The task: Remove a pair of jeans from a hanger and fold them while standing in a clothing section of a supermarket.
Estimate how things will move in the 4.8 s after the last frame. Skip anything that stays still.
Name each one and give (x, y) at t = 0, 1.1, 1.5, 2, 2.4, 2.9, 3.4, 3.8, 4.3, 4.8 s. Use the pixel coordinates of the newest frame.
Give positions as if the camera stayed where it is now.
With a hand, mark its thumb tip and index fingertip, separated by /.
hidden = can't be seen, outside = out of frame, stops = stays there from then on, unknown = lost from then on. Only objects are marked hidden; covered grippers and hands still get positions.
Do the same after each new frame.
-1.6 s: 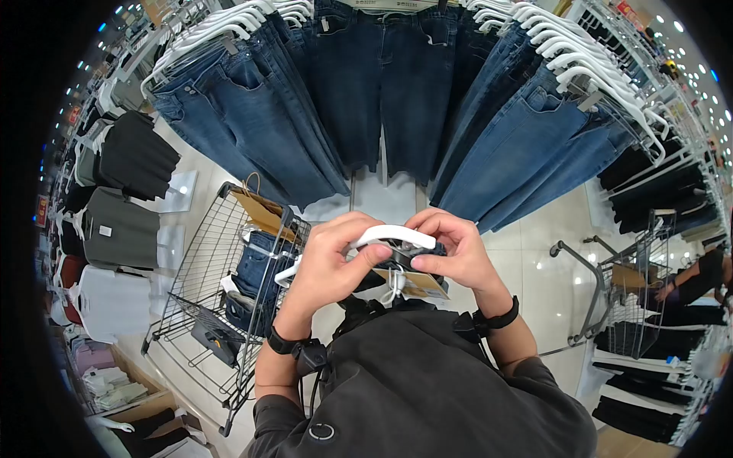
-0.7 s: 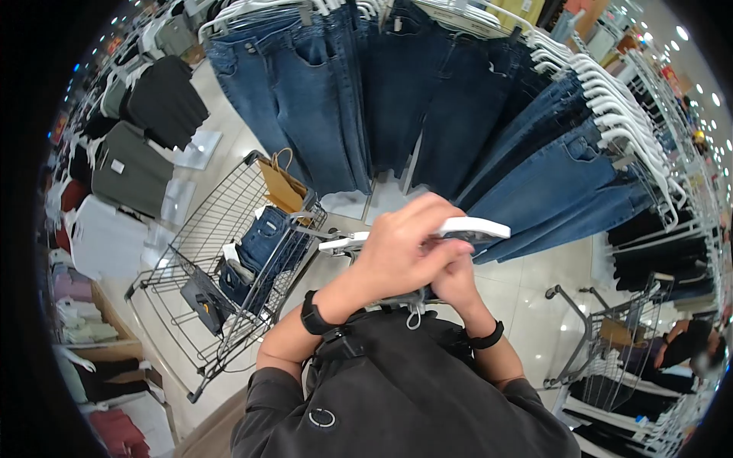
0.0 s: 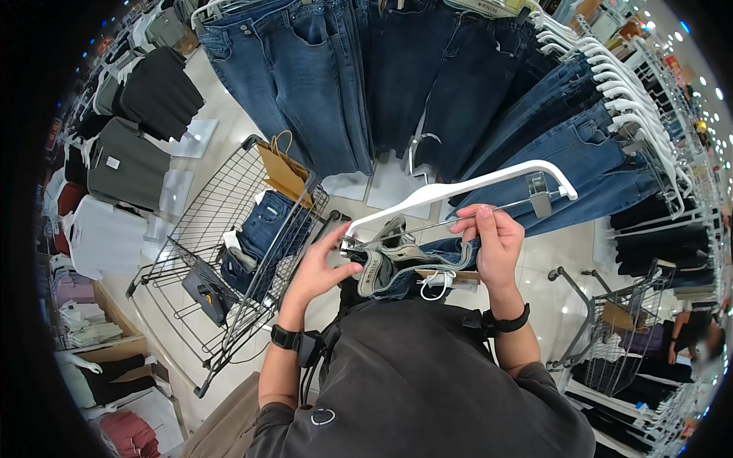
blue jeans with cream inner waistband: (401, 269) (462, 274) (463, 278) (486, 286) (499, 294) (486, 304) (475, 314) (526, 294) (586, 282) (593, 282)
white clip hanger: (441, 195) (468, 231) (453, 202) (525, 216) (547, 286) (541, 293) (518, 267) (548, 249) (553, 99) (619, 58)
left hand: (358, 266)/(346, 226) (388, 268)/(390, 252) (385, 238)/(380, 225) (441, 258)/(457, 277) (476, 292)/(472, 319) (470, 281)/(466, 306) (589, 232)/(579, 139) (612, 191)/(603, 179) outside/(548, 10) (635, 66)/(626, 56)
right hand: (480, 208)/(458, 217) (525, 227)/(505, 230) (524, 241)/(513, 229) (521, 258)/(513, 233) (541, 290)/(520, 285) (532, 302)/(515, 295) (506, 300)/(497, 299) (540, 285)/(535, 285) (613, 273)/(611, 260) (616, 273)/(615, 263)

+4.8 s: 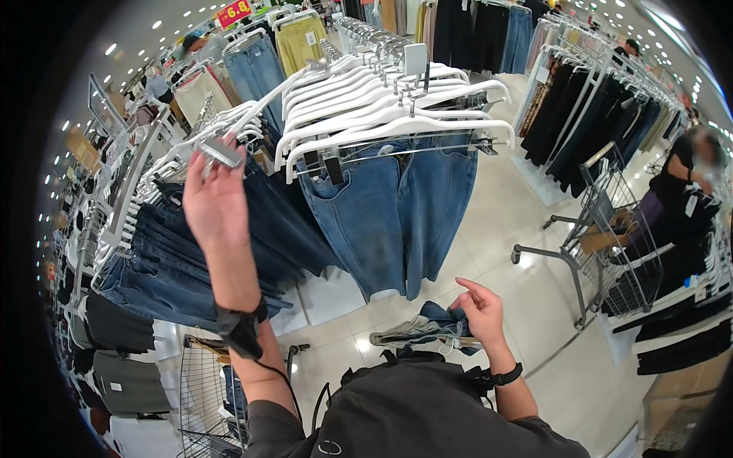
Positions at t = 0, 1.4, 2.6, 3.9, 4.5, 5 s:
blue jeans with cream inner waistband: (429, 330) (387, 330) (209, 401) (213, 372) (226, 402) (229, 408)
white clip hanger: (258, 109) (335, 107) hidden hidden hidden hidden
left hand: (200, 157)/(205, 148) (356, 322)/(354, 286) (179, 399)/(181, 399) (231, 422)/(216, 400) outside outside
right hand: (460, 295)/(457, 281) (408, 301)/(402, 300) (228, 427)/(196, 385) (233, 384)/(229, 376) (229, 402)/(226, 389) (223, 424)/(224, 403)

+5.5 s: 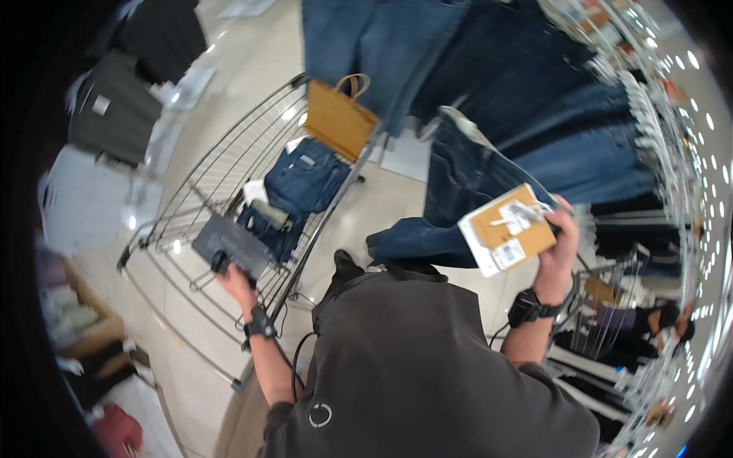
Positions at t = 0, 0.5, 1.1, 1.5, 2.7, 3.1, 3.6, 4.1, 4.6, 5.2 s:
blue jeans with cream inner waistband: (467, 189) (514, 201) (542, 204) (535, 201) (475, 199) (472, 207) (488, 206) (523, 216) (555, 219) (570, 192)
black barcode scanner: (223, 264) (354, 243) (481, 273) (483, 275) (222, 252) (227, 239) (236, 243) (244, 248) stops
left hand: (231, 263)/(220, 263) (378, 275)/(365, 239) (497, 313)/(493, 262) (497, 310)/(496, 258) (238, 259)/(205, 253) (244, 251)/(214, 237) (222, 237)/(196, 233) (421, 217)/(398, 148) (481, 169)/(478, 161) (533, 127)/(530, 113)
right hand: (550, 212)/(544, 196) (563, 223)/(560, 214) (564, 230)/(561, 222) (563, 230)/(559, 222) (552, 233)/(559, 216) (550, 249)/(560, 232) (549, 244)/(548, 233) (569, 249)/(567, 235) (606, 249)/(601, 236) (602, 231)/(602, 225)

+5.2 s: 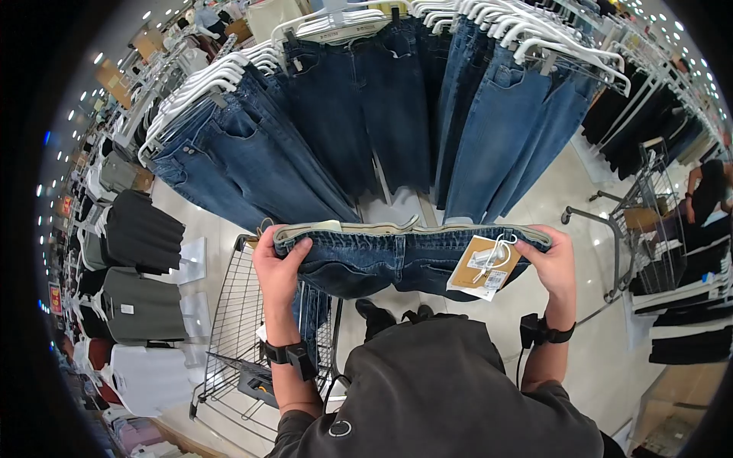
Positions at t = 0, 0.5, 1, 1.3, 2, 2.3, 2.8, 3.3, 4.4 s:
blue jeans with cream inner waistband: (403, 259) (383, 248) (393, 245) (397, 240) (418, 229) (424, 231) (427, 235) (426, 258) (411, 270)
left hand: (309, 240)/(296, 230) (292, 234)/(283, 226) (292, 232)/(286, 222) (305, 227)/(299, 218) (389, 240)/(382, 228) (420, 265)/(419, 251) (401, 297)/(405, 285) (388, 277)/(384, 240) (359, 254)/(371, 249)
right hand: (516, 243)/(516, 233) (508, 213)/(509, 193) (508, 203)/(510, 184) (511, 199)/(513, 186) (495, 206)/(496, 211) (435, 224)/(416, 231) (437, 228)/(424, 221) (458, 235)/(441, 233) (458, 225)/(456, 213)

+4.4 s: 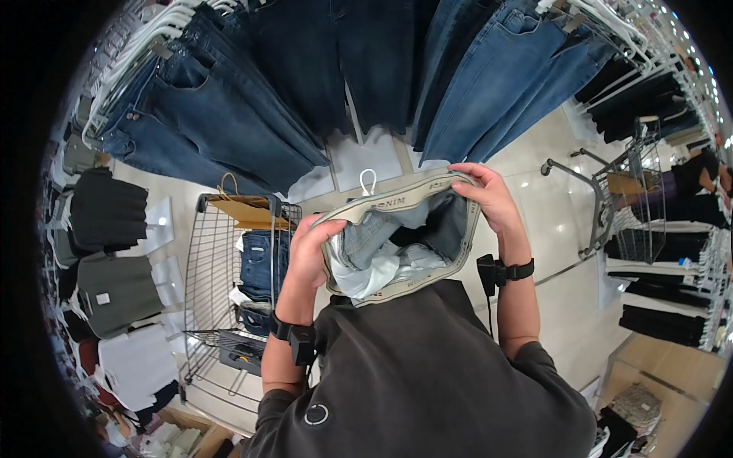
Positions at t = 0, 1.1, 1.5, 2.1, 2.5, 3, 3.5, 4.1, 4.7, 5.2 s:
blue jeans with cream inner waistband: (399, 238) (381, 231) (397, 230) (382, 224) (369, 216) (369, 222) (385, 224) (386, 232) (384, 240) (400, 260)
left hand: (336, 222)/(349, 215) (296, 219)/(298, 186) (306, 228)/(313, 230) (306, 206)/(329, 209) (295, 207)/(320, 203) (275, 210)/(299, 200) (276, 208)/(299, 199) (285, 217)/(297, 209) (296, 224)/(289, 209) (389, 260)/(396, 228)
right hand: (454, 185)/(451, 168) (448, 198)/(431, 196) (483, 180)/(459, 183) (457, 188)/(448, 180) (429, 201)/(427, 196) (449, 188)/(425, 189) (484, 191)/(450, 191) (498, 212)/(457, 200) (496, 224)/(449, 202) (474, 237)/(426, 212)

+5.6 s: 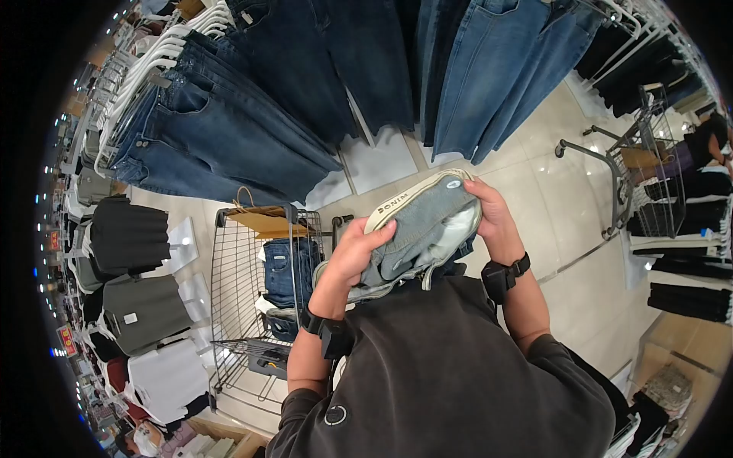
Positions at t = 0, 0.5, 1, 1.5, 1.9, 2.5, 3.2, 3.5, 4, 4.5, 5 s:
blue jeans with cream inner waistband: (412, 235) (375, 255) (345, 286) (340, 291) (339, 290) (354, 288) (362, 292) (369, 287) (385, 286) (361, 305) (356, 308)
left hand: (393, 223)/(402, 220) (342, 235)/(355, 223) (301, 274)/(312, 258) (273, 273)/(285, 264) (278, 271)/(290, 259) (302, 265)/(314, 248) (312, 257)/(317, 244) (323, 247)/(329, 238) (347, 269)/(355, 251) (354, 290)/(363, 264) (350, 294)/(359, 271)
right hand: (464, 183)/(444, 175) (424, 227)/(434, 194) (388, 273)/(389, 237) (421, 284)/(397, 250) (412, 284)/(399, 251) (398, 294)/(412, 256) (434, 269)/(420, 270) (449, 261)/(429, 269) (446, 266)/(439, 263) (390, 308)/(397, 255) (379, 306)/(372, 286)

